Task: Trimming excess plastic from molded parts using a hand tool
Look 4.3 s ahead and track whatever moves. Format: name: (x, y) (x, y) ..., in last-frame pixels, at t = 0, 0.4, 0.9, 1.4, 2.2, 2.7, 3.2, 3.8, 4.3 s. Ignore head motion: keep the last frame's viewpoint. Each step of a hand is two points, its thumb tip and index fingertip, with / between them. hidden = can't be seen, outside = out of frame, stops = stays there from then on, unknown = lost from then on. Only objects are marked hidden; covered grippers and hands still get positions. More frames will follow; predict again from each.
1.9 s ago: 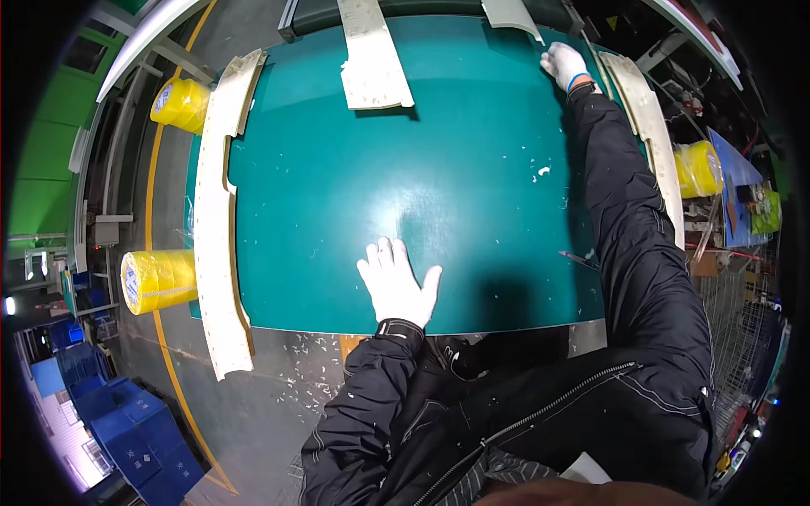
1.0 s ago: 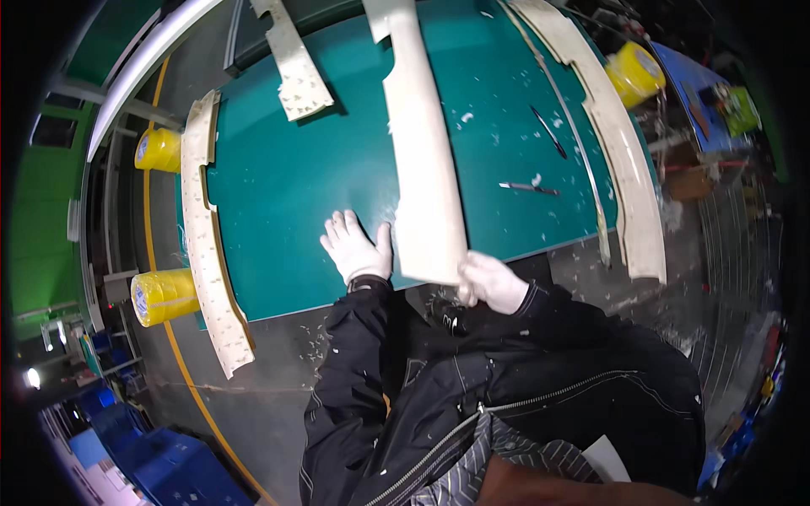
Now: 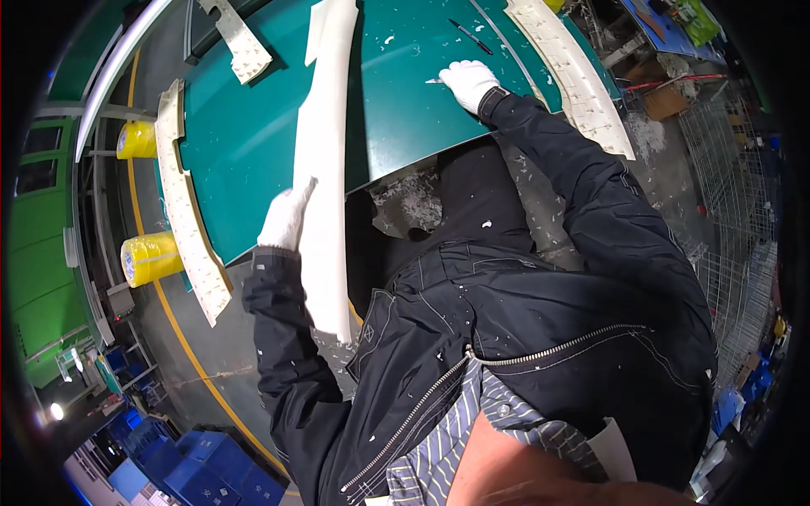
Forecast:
long cream molded plastic trim panel: (323, 145) (368, 184) (372, 195) (376, 194) (365, 187) (373, 159) (385, 124) (400, 87) (414, 108)
slim metal trimming knife: (439, 81) (426, 41) (396, 33) (400, 57) (391, 97) (405, 110) (432, 154) (518, 254) (493, 163)
left hand: (311, 182)/(313, 197) (343, 282)/(365, 277) (350, 285)/(370, 276) (354, 282)/(376, 275) (344, 197)/(364, 197) (358, 142)/(377, 144) (381, 98)/(393, 98) (400, 52)/(405, 59) (415, 82)/(416, 86)
right hand: (451, 80)/(448, 78) (430, 45)/(428, 41) (398, 36)/(393, 38) (405, 63)/(400, 59) (397, 103)/(391, 100) (410, 115)/(403, 114) (434, 163)/(423, 152) (526, 258)/(513, 253) (480, 175)/(478, 178)

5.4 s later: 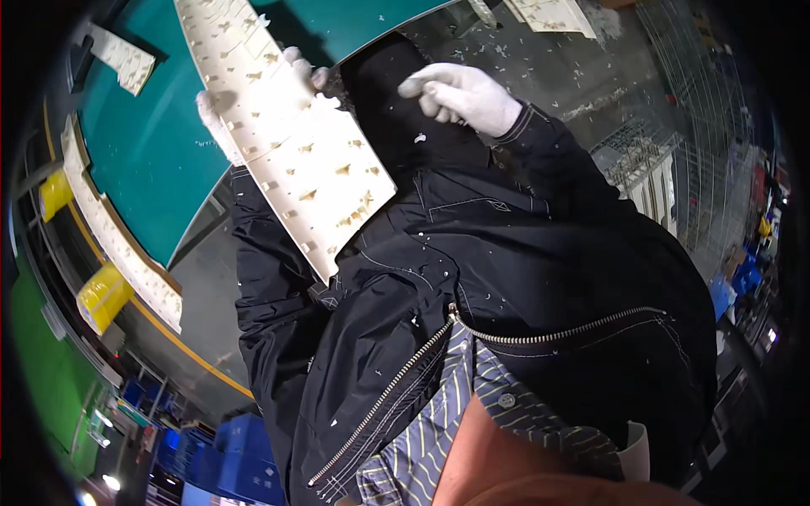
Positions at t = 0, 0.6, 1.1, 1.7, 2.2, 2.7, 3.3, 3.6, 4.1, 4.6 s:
long cream molded plastic trim panel: (263, 95) (289, 134) (293, 130) (300, 125) (300, 130) (308, 133) (310, 119) (276, 99) (281, 155) (277, 160)
slim metal trimming knife: (409, 89) (347, 109) (371, 135) (417, 130) (411, 184) (403, 168) (365, 64) (353, 53) (298, 77) (284, 69)
left hand: (195, 106)/(280, 43) (214, 123)/(292, 61) (226, 121)/(298, 66) (277, 127)/(286, 122) (270, 115)/(278, 106) (278, 120)/(286, 110) (293, 121)/(293, 107) (276, 120)/(277, 103) (294, 200)/(292, 180) (289, 199)/(289, 182)
right hand: (428, 88)/(407, 92) (348, 114)/(338, 122) (378, 136)/(368, 145) (436, 140)/(413, 145) (439, 178)/(406, 173) (431, 161)/(400, 161) (383, 70)/(363, 62) (373, 59)/(351, 62) (318, 79)/(302, 85) (305, 74)/(293, 80)

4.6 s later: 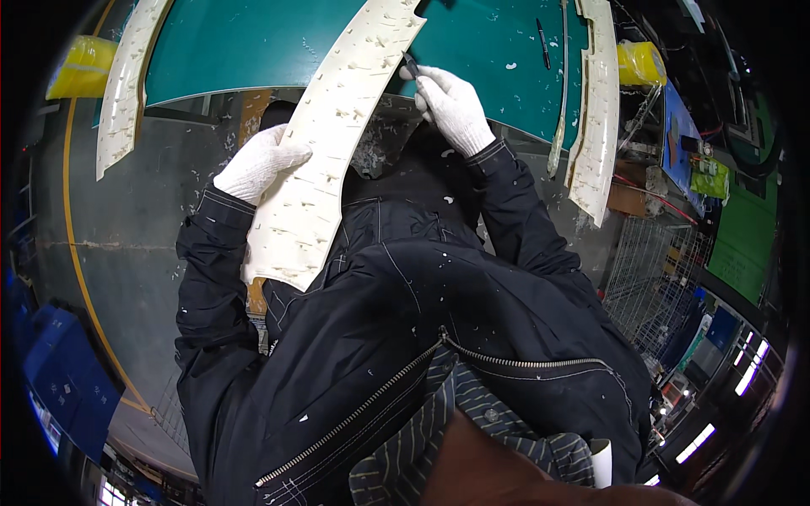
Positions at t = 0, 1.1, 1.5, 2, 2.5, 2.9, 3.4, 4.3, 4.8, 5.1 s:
long cream molded plastic trim panel: (332, 114) (315, 100) (321, 132) (324, 135) (322, 133) (322, 136) (321, 138) (322, 155) stops
slim metal trimming knife: (411, 65) (357, 81) (442, 54) (434, 56) (364, 130) (362, 132) (368, 131) (364, 157) (364, 159) (372, 160)
left hand: (311, 151)/(317, 138) (283, 156)/(286, 153) (293, 172)/(297, 177) (296, 181)/(294, 186) (298, 181)/(298, 186) (300, 184)/(300, 187) (299, 185)/(301, 187) (299, 209)/(296, 218) stops
right hand: (420, 83)/(404, 76) (345, 103)/(352, 111) (448, 70)/(433, 64) (439, 73)/(428, 54) (381, 145)/(363, 125) (389, 135)/(364, 124) (395, 131)/(360, 124) (382, 180)/(371, 153) (383, 180)/(370, 158) (385, 179)/(381, 162)

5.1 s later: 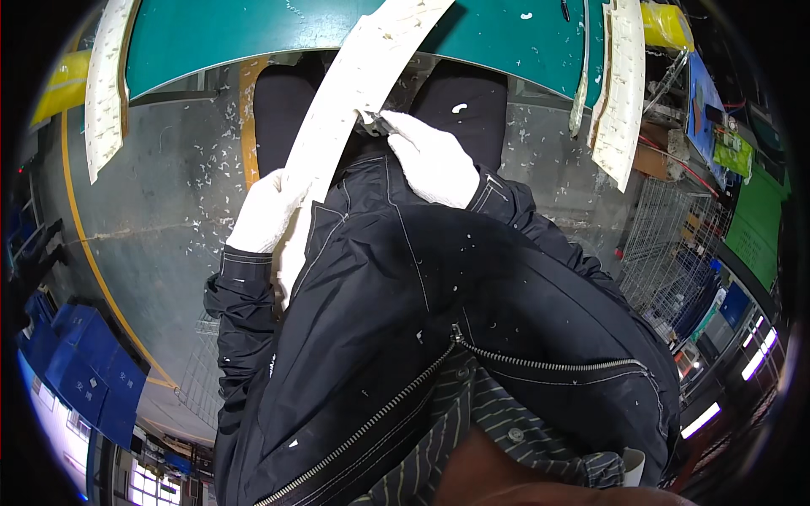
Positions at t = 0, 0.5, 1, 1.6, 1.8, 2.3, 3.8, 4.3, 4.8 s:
long cream molded plastic trim panel: (328, 124) (331, 124) (333, 124) (335, 99) (342, 115) (292, 32) hidden hidden hidden
slim metal trimming knife: (377, 123) (367, 129) (434, 38) outside outside outside outside outside (304, 70)
left hand: (306, 183)/(304, 185) (308, 176)/(306, 185) (308, 177)/(308, 183) (309, 143)/(297, 154) (296, 174)/(289, 182) (234, 190)/(239, 200) (88, 76)/(78, 85) (235, 29)/(222, 28) outside/(260, 17)
right hand: (394, 143)/(387, 125) (381, 154)/(367, 139) (411, 57)/(421, 68) outside/(465, 8) outside outside outside outside (323, 82)/(325, 74)

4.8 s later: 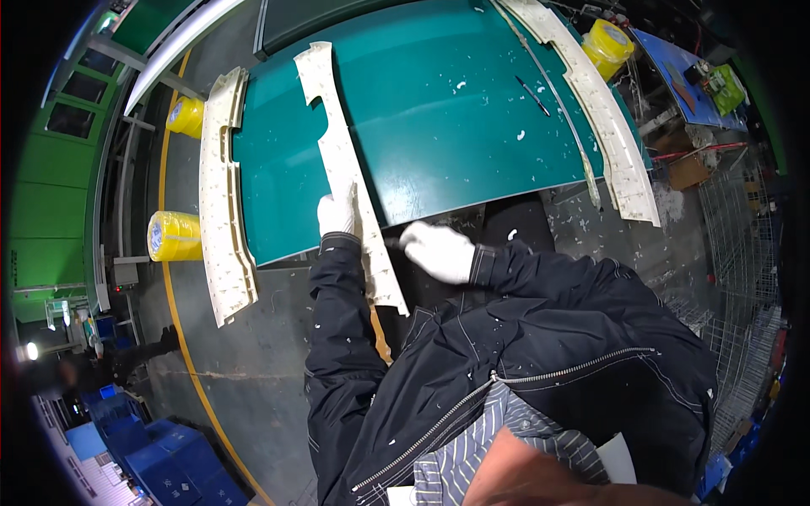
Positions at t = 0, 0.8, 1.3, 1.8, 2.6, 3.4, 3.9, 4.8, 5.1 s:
long cream molded plastic trim panel: (343, 171) (418, 215) (424, 216) (422, 212) (416, 232) (414, 252) (418, 246) (425, 222) (426, 211)
slim metal trimming knife: (395, 242) (433, 91) (438, 92) (427, 128) (423, 184) (418, 237) (433, 226) (443, 256) (451, 259)
left hand: (352, 182)/(347, 201) (409, 329)/(408, 319) (417, 333)/(412, 320) (412, 329)/(413, 317) (407, 296)/(411, 288) (405, 237)/(411, 235) (410, 209)/(413, 206) (414, 175)/(410, 172) (410, 161)/(406, 158)
right hand: (410, 248)/(409, 241) (435, 100)/(429, 104) (445, 103)/(437, 110) (437, 140)/(432, 150) (434, 197)/(428, 204) (429, 249)/(426, 256) (441, 244)/(436, 247) (455, 269)/(447, 273) (460, 273)/(452, 274)

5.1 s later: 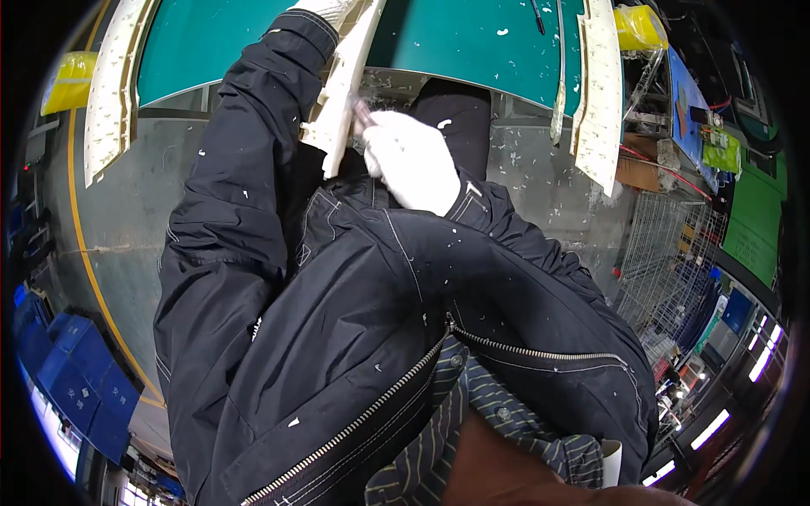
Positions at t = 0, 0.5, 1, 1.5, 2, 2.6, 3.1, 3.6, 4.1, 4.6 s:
long cream molded plastic trim panel: (353, 44) (340, 40) (339, 38) (329, 33) (330, 34) (331, 26) (318, 40) (315, 40) (326, 32) (347, 31)
slim metal trimming knife: (363, 114) (328, 169) (361, 61) (327, 107) (340, 109) (489, 173) (532, 198) (503, 105) (555, 185) (584, 205)
thin white plastic shaving strip: hidden hidden hidden hidden hidden (432, 34) (460, 86) (479, 128) (486, 171) (533, 174)
left hand: (357, 2)/outside (358, 3)/outside outside/(361, 7) (357, 9)/(354, 7) outside/(350, 10) (344, 6)/(338, 12) (330, 12)/(310, 13) (329, 11)/(311, 9) (334, 6)/(319, 9) (345, 9)/(336, 20)
right hand: (370, 135)/(358, 135) (346, 173)/(333, 161) (376, 83)/(356, 97) (342, 140)/(335, 135) (350, 141)/(344, 135) (469, 137)/(469, 145) (525, 202)/(535, 199) (492, 111)/(503, 115) (547, 188)/(553, 173) (573, 198)/(588, 193)

